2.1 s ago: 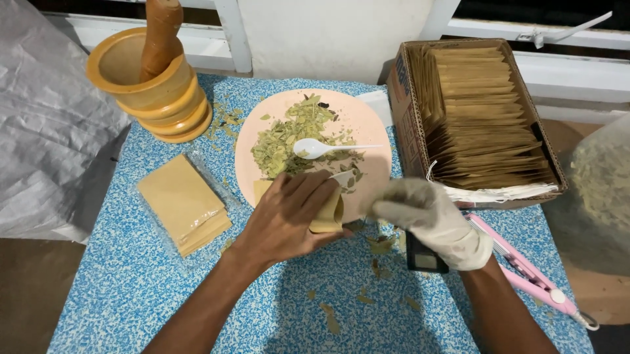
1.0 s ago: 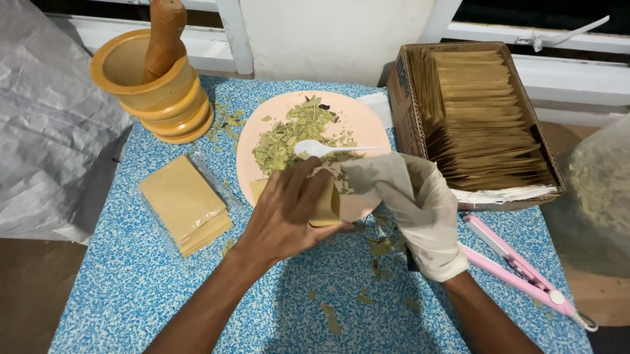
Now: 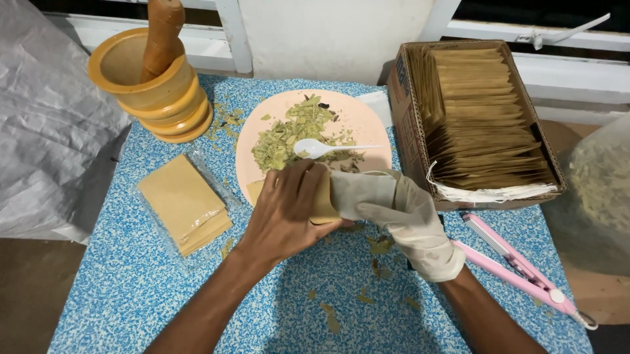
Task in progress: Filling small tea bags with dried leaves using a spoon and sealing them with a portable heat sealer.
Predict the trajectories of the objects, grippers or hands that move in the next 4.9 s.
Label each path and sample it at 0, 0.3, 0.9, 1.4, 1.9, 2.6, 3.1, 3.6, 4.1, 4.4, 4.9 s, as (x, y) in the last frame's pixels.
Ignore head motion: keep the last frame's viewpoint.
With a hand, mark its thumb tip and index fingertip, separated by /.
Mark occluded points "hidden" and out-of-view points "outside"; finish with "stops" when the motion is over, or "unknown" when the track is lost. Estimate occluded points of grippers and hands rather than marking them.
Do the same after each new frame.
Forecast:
white filled tea bag: (363, 196) (366, 198) (364, 202) (364, 203) (361, 204) (357, 203) (355, 204) (354, 203) (352, 205) (350, 204) (344, 200)
left hand: (347, 222)/(325, 169) (351, 225)/(329, 172) (353, 230)/(329, 169) (355, 233)/(331, 171) (353, 234)/(335, 175) (355, 232)/(335, 176) (356, 233)/(337, 178) (354, 233)/(337, 178) (355, 234)/(337, 177) (353, 236)/(335, 176) (356, 232)/(333, 172)
right hand: (358, 215)/(360, 181) (363, 213)/(361, 197) (355, 198)/(353, 186) (363, 209)/(351, 184) (356, 205)/(355, 185) (348, 204)/(352, 185) (349, 208)/(353, 188) (349, 204)/(352, 188) (344, 207)/(348, 191) (348, 209)/(352, 191) (339, 210)/(343, 194)

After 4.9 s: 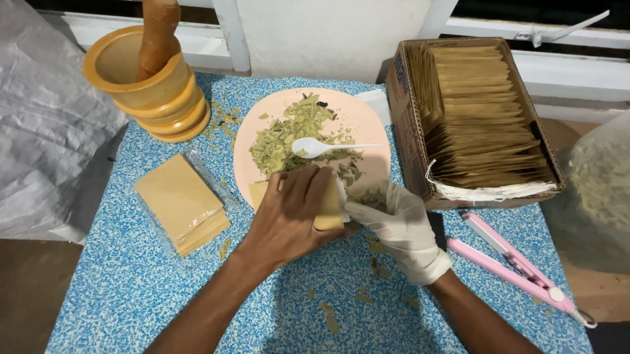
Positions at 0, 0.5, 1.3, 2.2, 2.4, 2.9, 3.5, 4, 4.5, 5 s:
brown kraft paper pouch: (301, 203) (301, 202) (310, 206) (321, 219) (323, 221) (320, 220) (315, 216) stops
left hand: (356, 231)/(332, 171) (355, 232)/(332, 169) (356, 262)/(343, 176) (363, 271)/(360, 194) (364, 273)/(361, 196) (364, 269)/(360, 193) (362, 264)/(354, 187) (362, 262)/(347, 178) (363, 259)/(346, 179) (361, 263)/(347, 184)
right hand: (338, 209)/(342, 192) (339, 207)/(340, 193) (355, 227)/(347, 220) (347, 235)/(351, 235) (343, 239)/(354, 236) (351, 259)/(372, 244) (365, 245)/(366, 246) (341, 198)/(343, 179) (354, 217)/(341, 213) (357, 235)/(348, 253)

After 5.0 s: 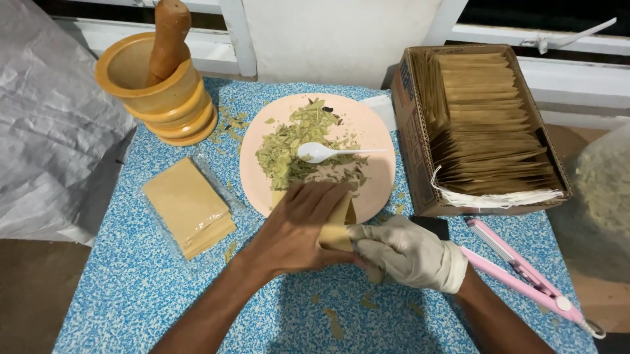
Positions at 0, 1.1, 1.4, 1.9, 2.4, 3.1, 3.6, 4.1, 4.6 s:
brown kraft paper pouch: (318, 218) (314, 215) (313, 215) (315, 211) (339, 209) (347, 225) (355, 234) (342, 235) (339, 227)
left hand: (366, 268)/(352, 189) (367, 264)/(350, 182) (363, 266)/(348, 180) (362, 247)/(342, 171) (339, 191)/(336, 190) (339, 201)/(330, 208) (344, 202)/(340, 214) (335, 196)/(329, 214) (330, 193)/(328, 215)
right hand: (362, 240)/(353, 257) (367, 213)/(347, 199) (334, 241)/(327, 219) (353, 234)/(338, 207) (371, 208)/(362, 202) (346, 215)/(357, 210) (353, 211)/(357, 205) (366, 199)/(368, 197) (360, 204)/(363, 198)

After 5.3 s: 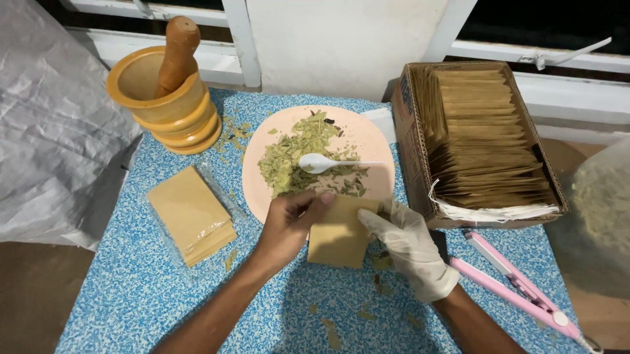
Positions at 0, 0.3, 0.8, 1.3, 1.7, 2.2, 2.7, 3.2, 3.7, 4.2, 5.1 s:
brown kraft paper pouch: (341, 231) (348, 231) (350, 239) (348, 244) (350, 244) (340, 238) (351, 236) (346, 229) (339, 229) (343, 226) (333, 214)
left hand: (330, 197)/(329, 221) (344, 205)/(342, 221) (345, 203)/(343, 223) (340, 206)/(337, 227) (337, 206)/(332, 228) (331, 195)/(335, 218) (339, 208)/(342, 220) (336, 206)/(340, 213) (333, 201)/(333, 208) (336, 202)/(334, 211) (324, 192)/(323, 196)
right hand: (354, 216)/(359, 212) (353, 212)/(358, 208) (358, 210)/(361, 205) (355, 215)/(358, 212) (359, 215)/(364, 211) (358, 220)/(365, 232) (364, 214)/(368, 205) (377, 216)/(370, 210) (374, 211)/(373, 223) (378, 209)/(375, 202) (367, 209)/(362, 196)

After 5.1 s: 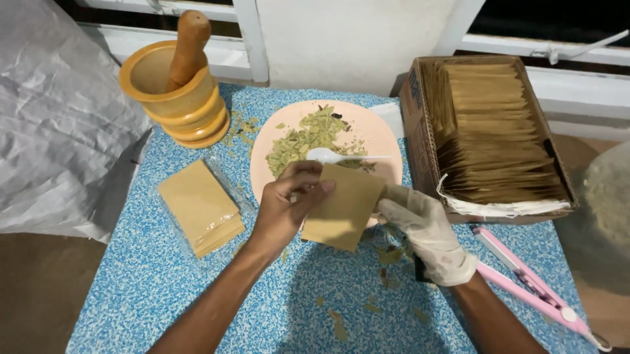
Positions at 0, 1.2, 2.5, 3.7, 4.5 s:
brown kraft paper pouch: (343, 207) (340, 204) (339, 202) (351, 221) (352, 227)
pink portable heat sealer: (524, 284) (524, 284) (527, 266) (404, 213) (397, 221)
left hand: (334, 185)/(333, 190) (327, 184)/(332, 186) (326, 179)/(329, 187) (345, 203)/(346, 203) (351, 212)/(358, 202)
right hand: (376, 203)/(372, 191) (428, 261)/(416, 256) (521, 247)/(503, 218) (379, 224)/(378, 185) (367, 233)/(399, 209)

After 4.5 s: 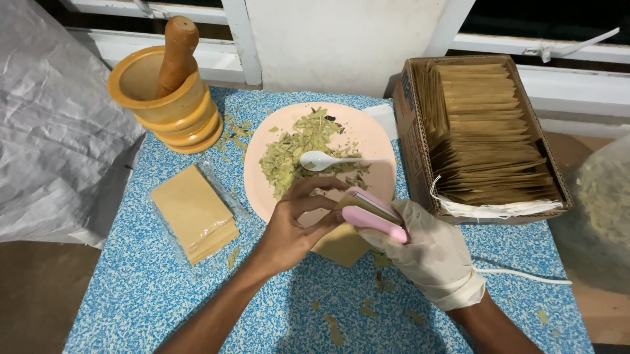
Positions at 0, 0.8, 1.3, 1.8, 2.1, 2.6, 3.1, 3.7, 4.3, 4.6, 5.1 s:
brown kraft paper pouch: (345, 231) (347, 231) (348, 233) (357, 217) (353, 224) stops
pink portable heat sealer: (390, 224) (390, 224) (391, 225) (402, 212) (399, 215) stops
left hand: (344, 216)/(350, 205) (346, 218)/(353, 204) (346, 219)/(351, 206) (357, 208)/(343, 206) (351, 216)/(333, 216) (347, 214)/(335, 216) (347, 218)/(333, 221) (347, 215)/(333, 218) (344, 218)/(345, 189) (350, 226)/(351, 195) (352, 233)/(351, 200)
right hand: (361, 237)/(393, 211) (364, 235)/(392, 218) (364, 234)/(387, 225) (379, 215)/(393, 213) (377, 221)/(390, 217) (377, 217)/(393, 214) (380, 216)/(394, 214) (373, 217)/(389, 214) (377, 219)/(393, 217) stops

